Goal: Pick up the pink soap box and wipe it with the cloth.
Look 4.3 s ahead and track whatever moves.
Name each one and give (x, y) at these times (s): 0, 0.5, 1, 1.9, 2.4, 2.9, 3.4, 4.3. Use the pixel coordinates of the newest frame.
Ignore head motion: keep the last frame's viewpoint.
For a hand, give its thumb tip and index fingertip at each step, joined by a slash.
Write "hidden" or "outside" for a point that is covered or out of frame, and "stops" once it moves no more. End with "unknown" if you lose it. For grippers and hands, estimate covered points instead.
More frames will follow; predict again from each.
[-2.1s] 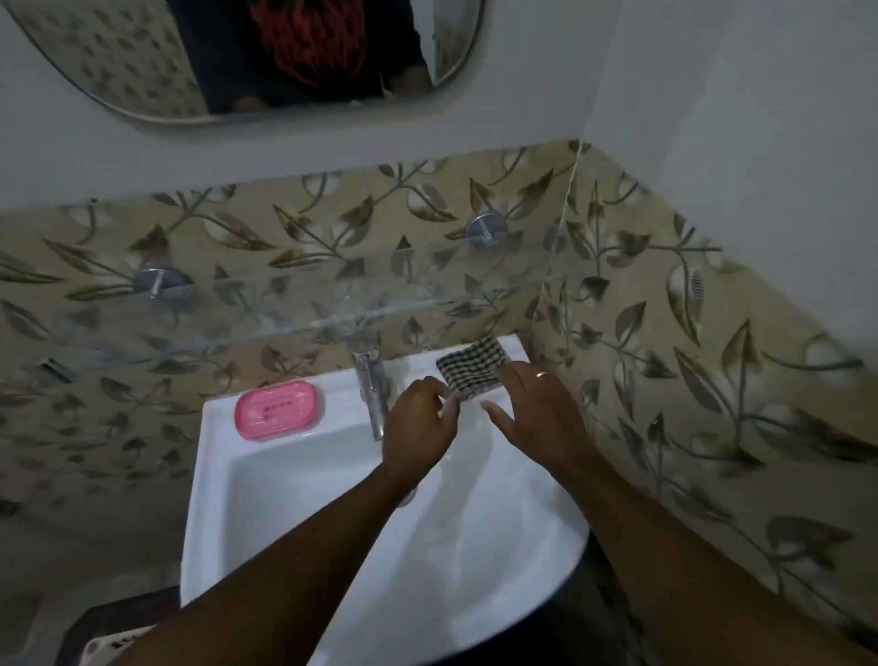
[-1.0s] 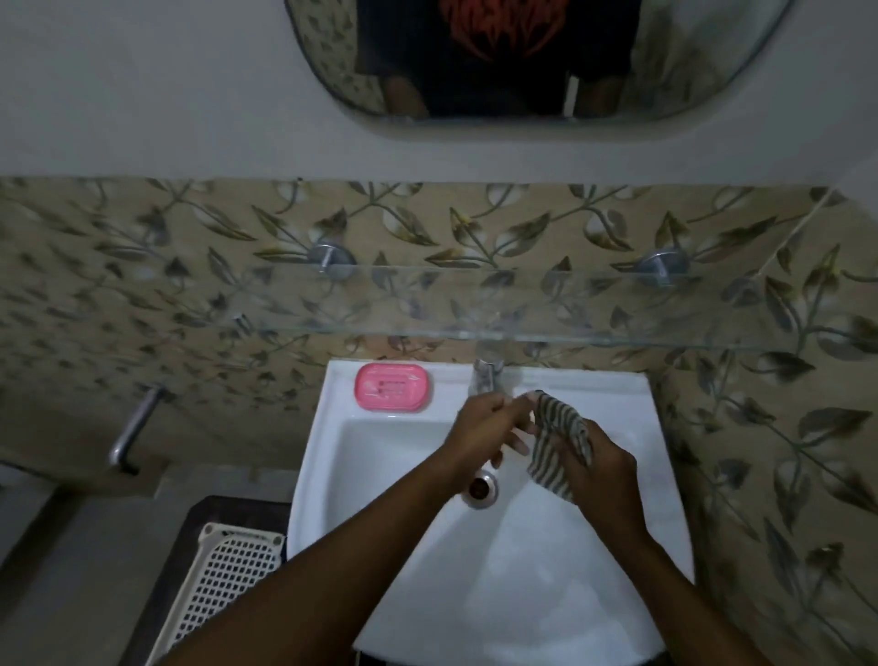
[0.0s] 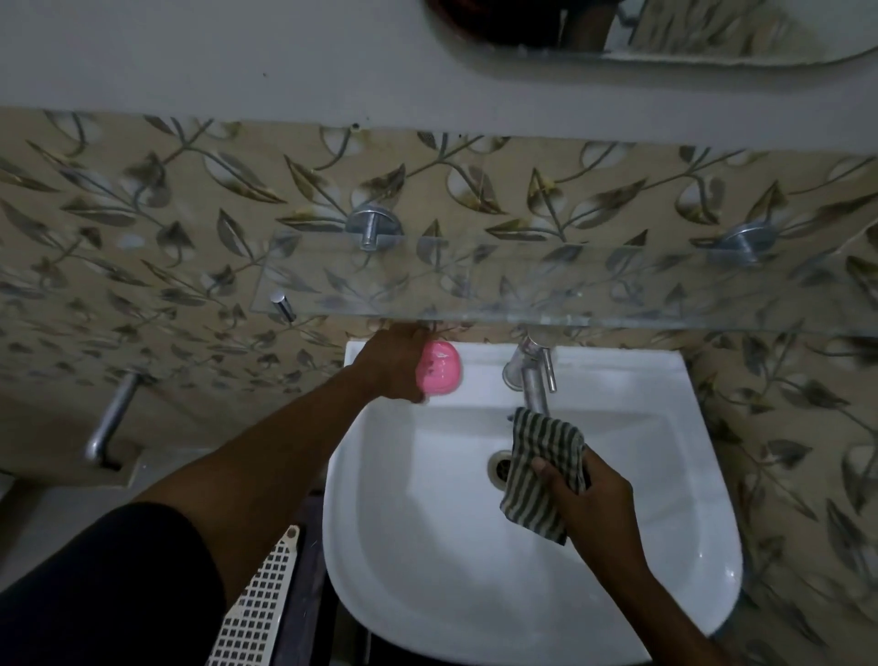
pink soap box: (429, 368) (428, 364) (495, 436) (508, 446) (517, 452) (528, 475) (532, 478) (517, 439)
green and white striped cloth: (540, 472) (536, 459) (568, 464) (644, 533) (533, 470) (561, 456) (554, 439) (536, 491)
left hand: (420, 404)/(422, 339) (421, 402)/(419, 333) (497, 485)/(485, 373) (405, 394)/(501, 366) (451, 373)/(558, 397) (467, 378)/(574, 409) (489, 378)/(569, 409) (482, 361)/(559, 403)
right hand: (539, 463)/(545, 448) (532, 447)/(539, 433) (558, 433)/(558, 429) (617, 484)/(624, 496) (510, 449)/(507, 413) (543, 437)/(547, 405) (537, 416)/(533, 393) (524, 479)/(515, 442)

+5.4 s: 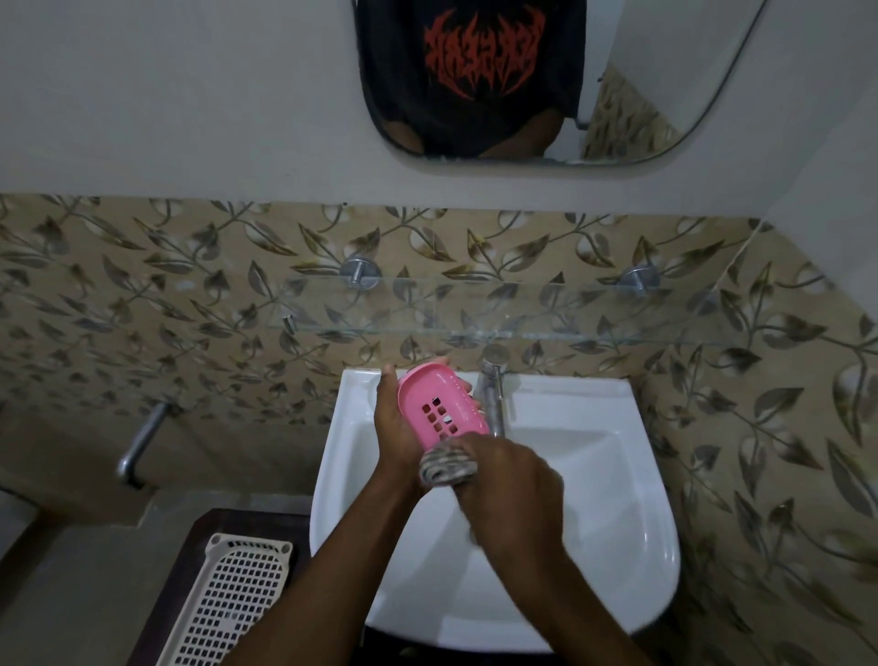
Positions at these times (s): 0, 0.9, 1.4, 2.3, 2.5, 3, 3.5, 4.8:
pink soap box: (442, 413) (440, 416) (450, 418) (455, 435) (456, 385) (455, 420) (463, 417) (463, 386)
green and white striped cloth: (447, 466) (468, 435) (479, 432) (467, 404) (447, 416) (478, 476) (479, 465) (488, 448)
left hand: (397, 364)/(457, 369) (396, 375)/(452, 376) (403, 372)/(459, 373) (433, 379)/(484, 387) (431, 369)/(491, 385) (412, 362)/(473, 379) (428, 361)/(487, 380) (487, 403)/(486, 379)
right hand: (451, 450)/(453, 428) (461, 458)/(477, 429) (472, 425)/(490, 400) (467, 400)/(482, 390) (451, 395)/(446, 384) (469, 460)/(466, 436) (476, 456)/(476, 429) (469, 413)/(487, 402)

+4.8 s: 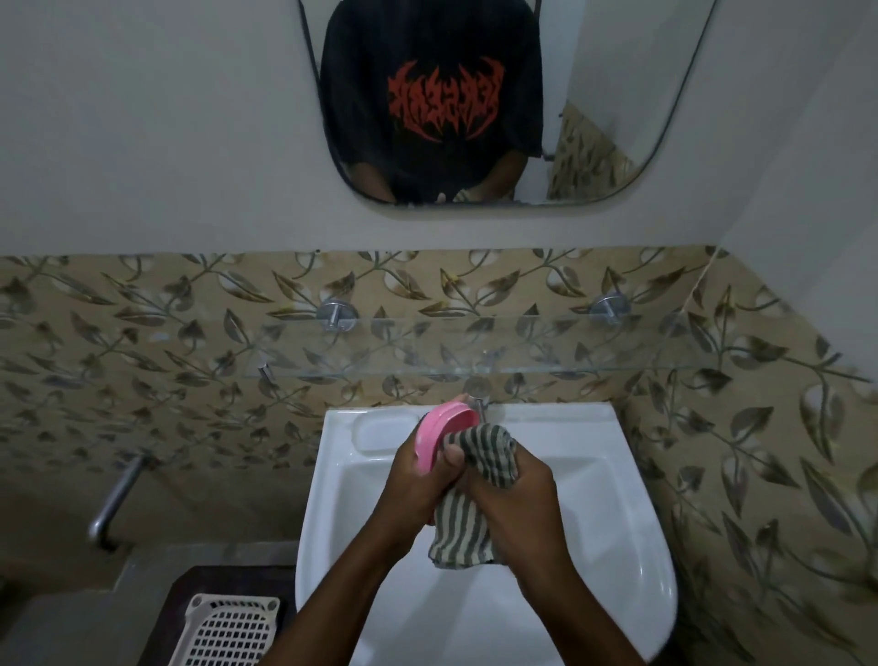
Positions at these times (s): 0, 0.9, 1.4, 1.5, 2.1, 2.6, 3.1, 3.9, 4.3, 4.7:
pink soap box: (442, 431) (458, 425) (427, 469) (426, 469) (417, 460) (412, 433) (421, 409) (448, 439) (437, 408) (459, 398)
green and white striped cloth: (471, 494) (430, 491) (530, 457) (524, 430) (463, 483) (467, 484) (473, 468) (528, 414) (471, 479) (507, 436)
left hand: (464, 451)/(466, 420) (432, 467)/(441, 446) (441, 453)/(435, 425) (440, 464)/(443, 433) (443, 439)/(454, 430) (428, 401)/(444, 414) (431, 381)/(453, 396) (465, 432)/(465, 429) (471, 396)/(468, 408) (469, 388)/(487, 398)
right hand: (449, 458)/(467, 446) (426, 488)/(417, 441) (505, 424)/(512, 411) (502, 408)/(507, 390) (451, 476)/(442, 437) (463, 460)/(448, 424) (461, 442)/(459, 403) (507, 379)/(497, 372) (456, 465)/(454, 428) (506, 416)/(511, 380)

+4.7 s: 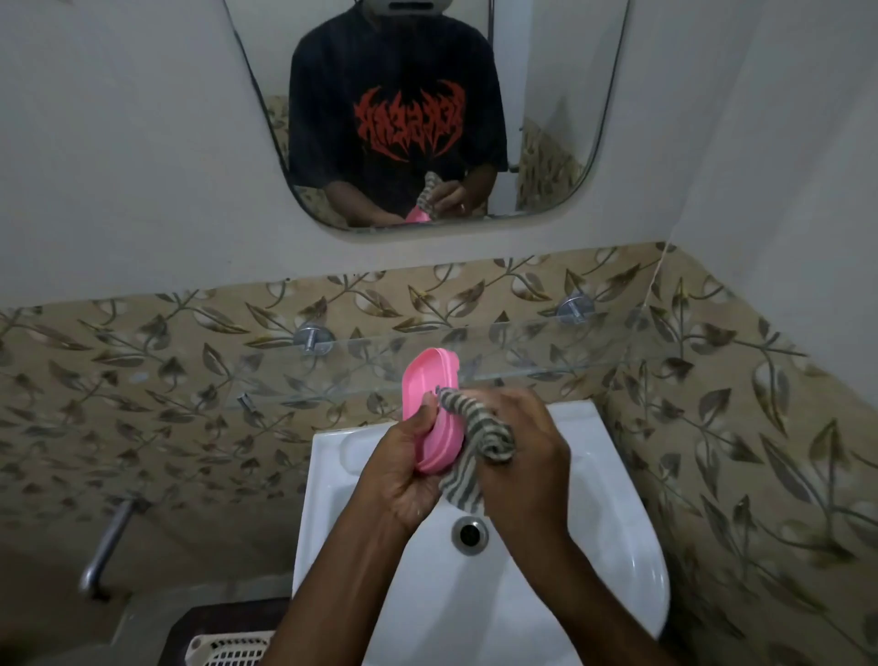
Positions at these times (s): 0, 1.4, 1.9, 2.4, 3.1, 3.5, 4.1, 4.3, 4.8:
pink soap box: (432, 408) (417, 449) (420, 467) (426, 464) (423, 479) (421, 471) (429, 451) (426, 443) (419, 448)
green and white striped cloth: (475, 439) (486, 513) (437, 457) (438, 442) (422, 435) (432, 451) (437, 479) (431, 477) (465, 509)
left hand: (440, 398)/(459, 406) (372, 408)/(438, 412) (383, 419)/(447, 421) (400, 406)/(458, 416) (398, 412)/(453, 423) (412, 407)/(462, 427) (406, 408)/(463, 430) (407, 400)/(464, 426) (373, 404)/(449, 418)
right hand: (472, 420)/(474, 386) (456, 482)/(446, 453) (418, 461)/(434, 426) (419, 437)/(432, 416) (407, 430)/(412, 407) (418, 446)/(418, 421) (425, 468)/(420, 447) (418, 470)/(416, 444) (463, 529)/(446, 491)

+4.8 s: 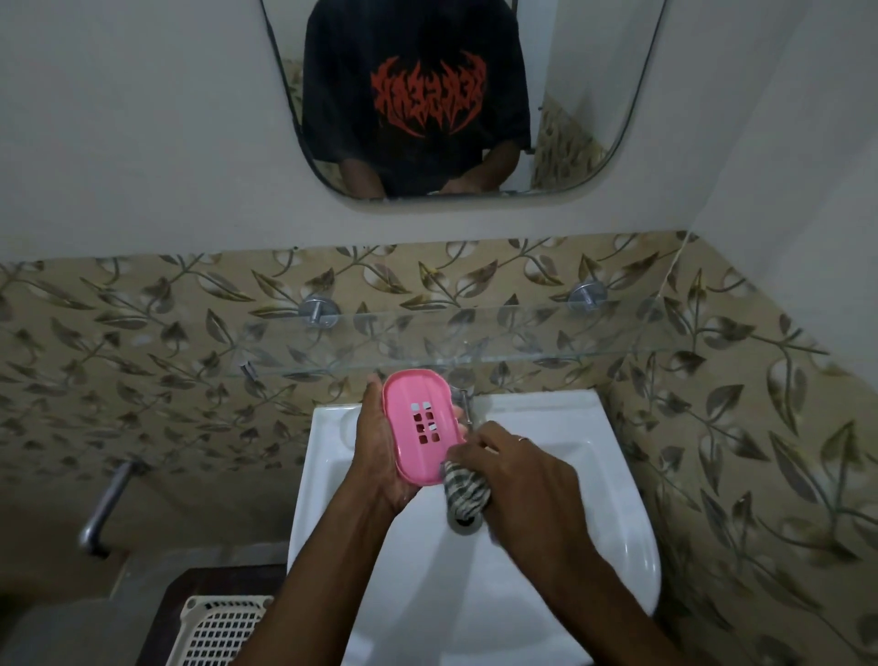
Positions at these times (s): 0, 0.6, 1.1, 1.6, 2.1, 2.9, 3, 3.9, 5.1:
pink soap box: (423, 426) (422, 414) (419, 408) (421, 416) (441, 428) (447, 430) (438, 429) (437, 454) (437, 452)
green and white striped cloth: (466, 489) (433, 502) (455, 481) (484, 468) (476, 419) (472, 413) (478, 427) (456, 407) (517, 486)
left hand: (377, 379)/(455, 397) (363, 373)/(456, 389) (356, 369)/(444, 374) (381, 394)/(458, 379) (410, 400)/(466, 388) (413, 370)/(474, 387) (395, 380)/(457, 394) (405, 390)/(461, 393) (413, 411)/(460, 412)
right hand: (463, 509)/(448, 470) (420, 482)/(418, 458) (436, 463)/(448, 439) (468, 448)/(482, 445) (460, 410)/(469, 400) (455, 408)/(472, 401) (466, 415)/(475, 407) (450, 391)/(455, 376) (496, 441)/(488, 459)

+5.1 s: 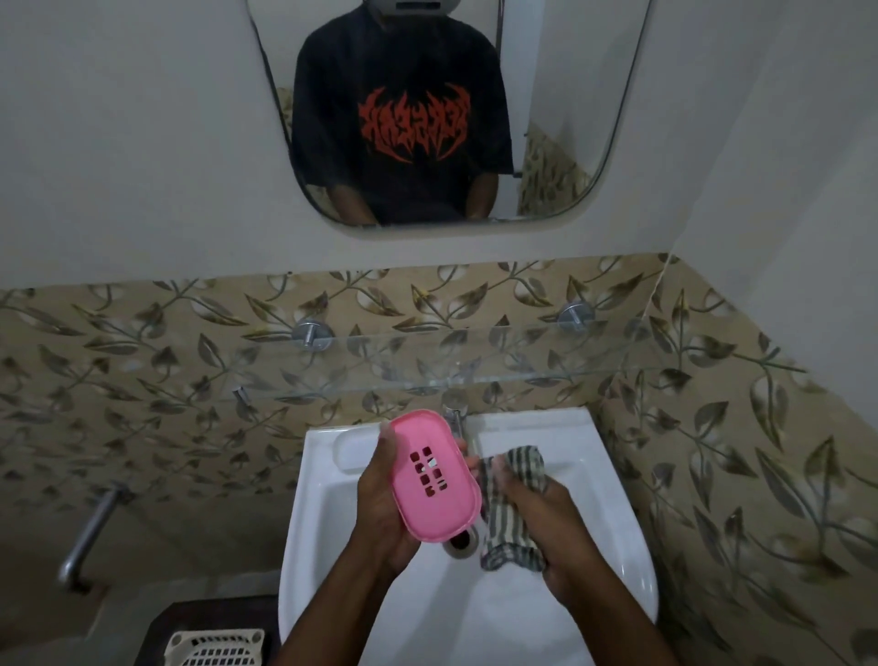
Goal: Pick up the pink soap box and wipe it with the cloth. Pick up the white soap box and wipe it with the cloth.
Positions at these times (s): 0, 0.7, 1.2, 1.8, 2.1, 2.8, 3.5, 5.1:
pink soap box: (432, 475) (455, 485) (470, 502) (468, 494) (467, 468) (545, 473) (547, 440) (521, 429)
green and white striped cloth: (512, 508) (569, 502) (488, 455) (480, 465) (537, 539) (616, 524) (619, 545) (482, 558)
left hand: (408, 434)/(454, 434) (439, 461)/(437, 459) (464, 460)/(470, 452) (475, 452)/(474, 446) (463, 442)/(461, 429) (505, 464)/(519, 445) (518, 449)/(515, 438) (337, 441)/(331, 456)
right hand: (490, 462)/(482, 481) (538, 483)/(551, 488) (467, 464)/(487, 438) (465, 481)/(488, 447) (506, 512)/(519, 506) (588, 518)/(584, 489) (599, 559)/(595, 493) (455, 548)/(474, 558)

